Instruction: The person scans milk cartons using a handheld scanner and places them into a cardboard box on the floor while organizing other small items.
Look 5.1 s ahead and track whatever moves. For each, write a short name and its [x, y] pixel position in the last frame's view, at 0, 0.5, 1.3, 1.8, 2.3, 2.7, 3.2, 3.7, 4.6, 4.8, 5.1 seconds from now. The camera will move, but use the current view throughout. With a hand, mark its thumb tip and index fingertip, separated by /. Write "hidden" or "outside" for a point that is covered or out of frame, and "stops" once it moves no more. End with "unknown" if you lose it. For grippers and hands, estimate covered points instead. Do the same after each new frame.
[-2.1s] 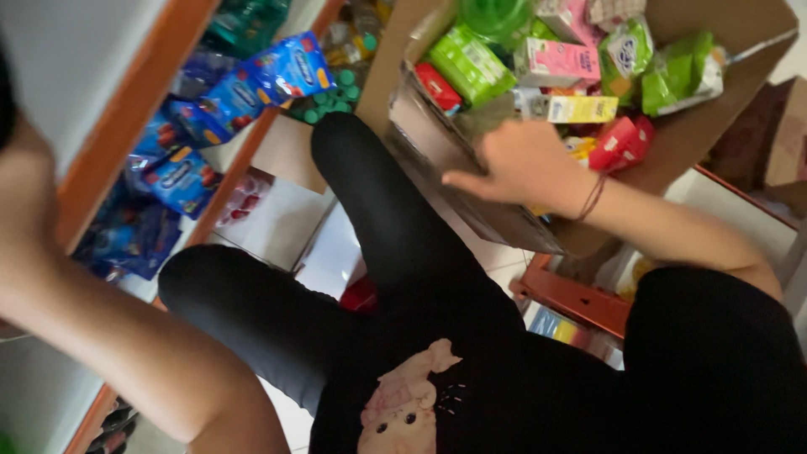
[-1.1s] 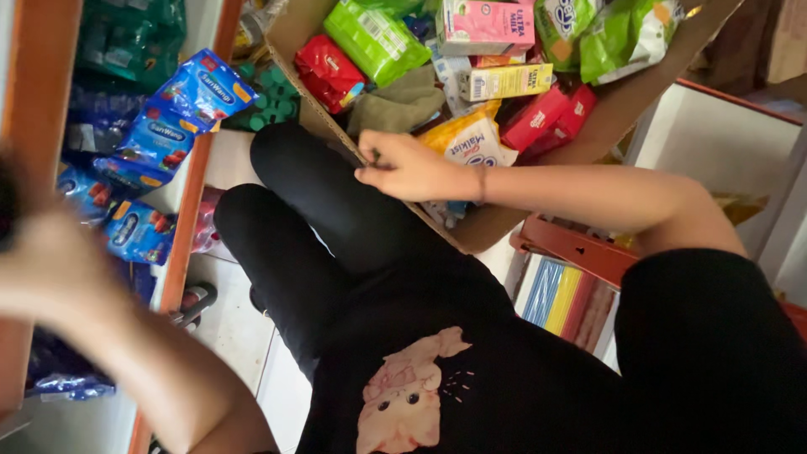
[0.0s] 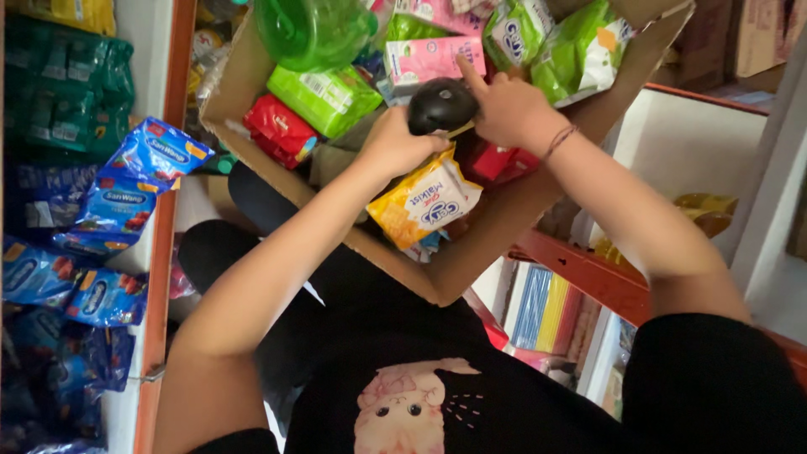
black handheld barcode scanner: [443, 106] [403, 97] [452, 164] [390, 372] outside outside outside outside outside outside outside
yellow chocolate Ultra Milk carton: [464, 126] [437, 122] [460, 50] [361, 243] [148, 410] outside outside outside hidden hidden hidden
left hand: [443, 144]/[435, 128] [415, 136]/[408, 122] [454, 210]/[445, 158] [399, 404]/[375, 361] outside outside outside outside outside outside outside
right hand: [483, 119]/[467, 55] [455, 99]/[458, 95] [489, 16]/[457, 28] [410, 182]/[333, 133] [204, 297]/[169, 308] [151, 389]/[121, 369] [128, 394]/[136, 402] outside unknown

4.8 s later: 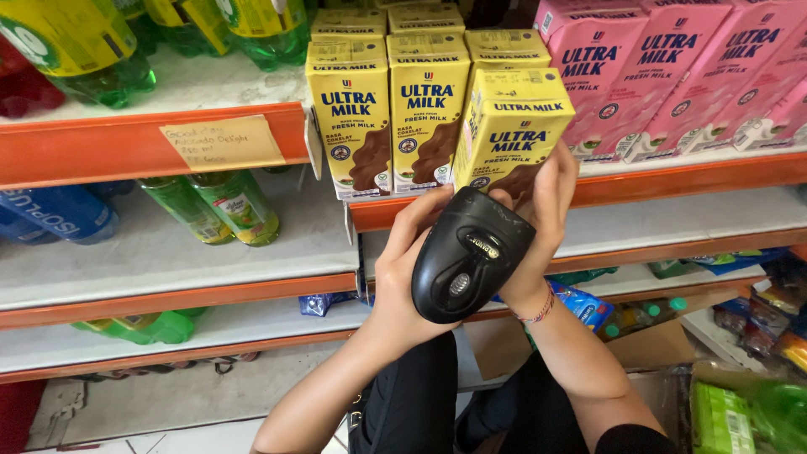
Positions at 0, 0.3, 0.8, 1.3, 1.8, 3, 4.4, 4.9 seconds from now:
black handheld barcode scanner: [470, 255] [482, 254] [495, 265] [504, 266] [509, 266] [512, 233] [517, 210] [452, 182]
yellow chocolate Ultra Milk carton: [511, 132] [510, 123] [507, 128] [501, 133] [498, 131] [499, 105] [477, 146] [477, 146]
left hand: [485, 277]/[466, 219] [493, 282]/[469, 209] [501, 287]/[488, 203] [504, 282]/[485, 201] [503, 276]/[480, 199] [490, 239]/[483, 176] [494, 227]/[482, 172] [418, 227]/[419, 197]
right hand: [496, 188]/[544, 143] [479, 195]/[547, 143] [494, 192]/[540, 143] [579, 116]/[609, 36] [544, 103]/[588, 18] [501, 143]/[607, 28] unknown

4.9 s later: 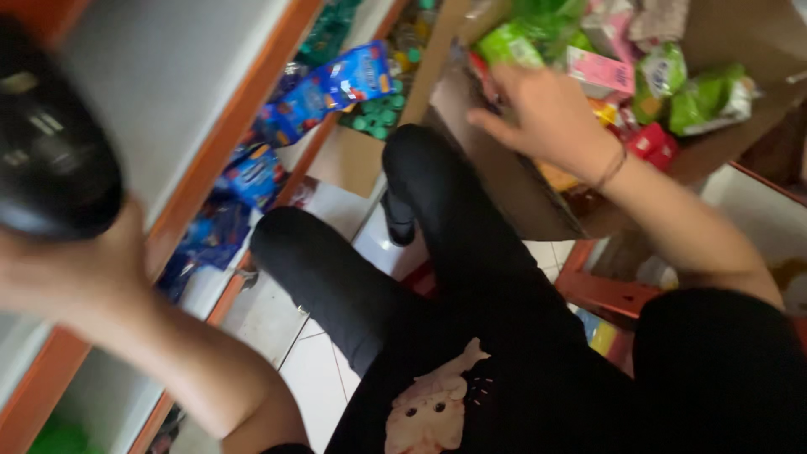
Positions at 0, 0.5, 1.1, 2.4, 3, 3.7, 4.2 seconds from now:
black handheld barcode scanner: [53, 139] [185, 144] [526, 142] [533, 145] [435, 202] [289, 371] [306, 343]
pink strawberry Ultra Milk carton: [600, 72] [600, 72] [600, 72] [557, 61] [533, 113] [301, 295] [285, 241]
yellow Malkist cracker packet: [561, 170] [565, 146] [558, 145] [574, 185] stops
left hand: [101, 222]/[30, 201] [212, 131]/[148, 110] [533, 179]/[538, 162] [538, 183]/[535, 171] [458, 255]/[471, 180] [326, 408]/[298, 307] [345, 367]/[280, 299]
right hand: [469, 117]/[498, 95] [582, 149]/[605, 147] [551, 169]/[552, 112] [563, 79]/[562, 39] [518, 153]/[516, 157] [321, 256]/[312, 206] [317, 283]/[255, 207]

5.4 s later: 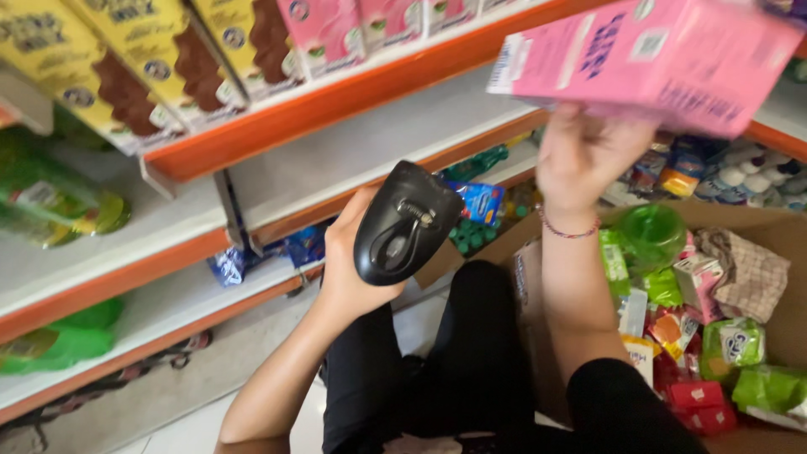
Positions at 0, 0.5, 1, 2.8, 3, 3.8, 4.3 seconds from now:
black handheld barcode scanner: [406, 223] [491, 115] [481, 109] hidden hidden [694, 237] [694, 241]
pink strawberry Ultra Milk carton: [643, 63] outside outside hidden hidden hidden hidden
pink strawberry Ultra Milk carton: [697, 280] [697, 280] [697, 280] [697, 280] [751, 255] [708, 221] [712, 231]
left hand: [410, 246]/[406, 212] [483, 135]/[463, 94] [466, 112]/[448, 89] unknown
right hand: [560, 112]/[622, 62] outside outside [665, 204]/[672, 198] [740, 274]/[755, 258] [670, 263]/[713, 221] [681, 253]/[735, 215]

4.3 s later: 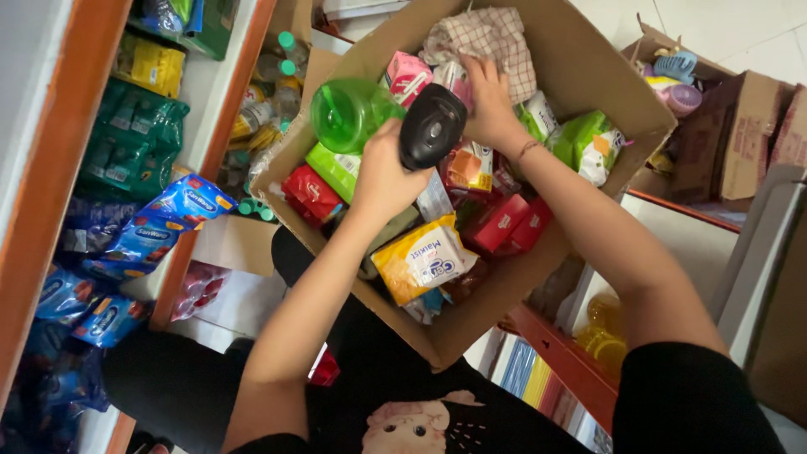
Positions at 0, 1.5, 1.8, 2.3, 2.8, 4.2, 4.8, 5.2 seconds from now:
black handheld barcode scanner: [431, 126] [375, 229] [320, 284] [252, 438] [248, 445] outside outside outside
pink strawberry Ultra Milk carton: [455, 83] [458, 130] [340, 211] [269, 289] [236, 293] outside hidden hidden
left hand: [428, 162]/[422, 139] [409, 277]/[389, 225] [366, 335]/[342, 280] outside/[257, 427] outside/[245, 447] outside outside outside
right hand: [449, 120]/[463, 54] [519, 124]/[498, 111] [404, 243]/[374, 227] [300, 330]/[254, 283] [280, 330]/[229, 274] outside outside outside

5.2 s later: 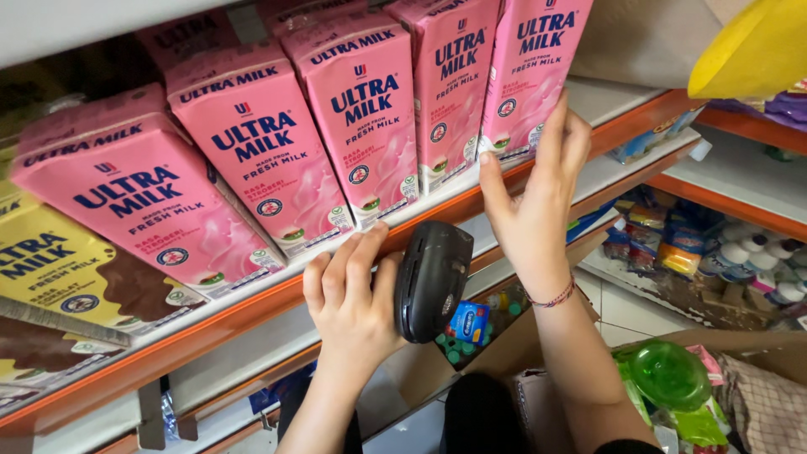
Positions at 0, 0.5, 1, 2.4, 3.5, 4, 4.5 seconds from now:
black handheld barcode scanner: [432, 280] [431, 277] [356, 228] [630, 336] [555, 407] [541, 452] outside
pink strawberry Ultra Milk carton: [532, 76] [515, 104] hidden hidden hidden hidden hidden
pink strawberry Ultra Milk carton: [707, 366] [707, 366] [707, 366] hidden [646, 421] [564, 384] [541, 392]
left hand: [407, 273]/[391, 255] [413, 273]/[392, 254] [347, 280]/[326, 245] [629, 363]/[625, 337] outside/[585, 414] outside/[560, 442] outside
right hand: [487, 157]/[558, 97] [486, 150]/[564, 96] [614, 300]/[638, 275] unknown

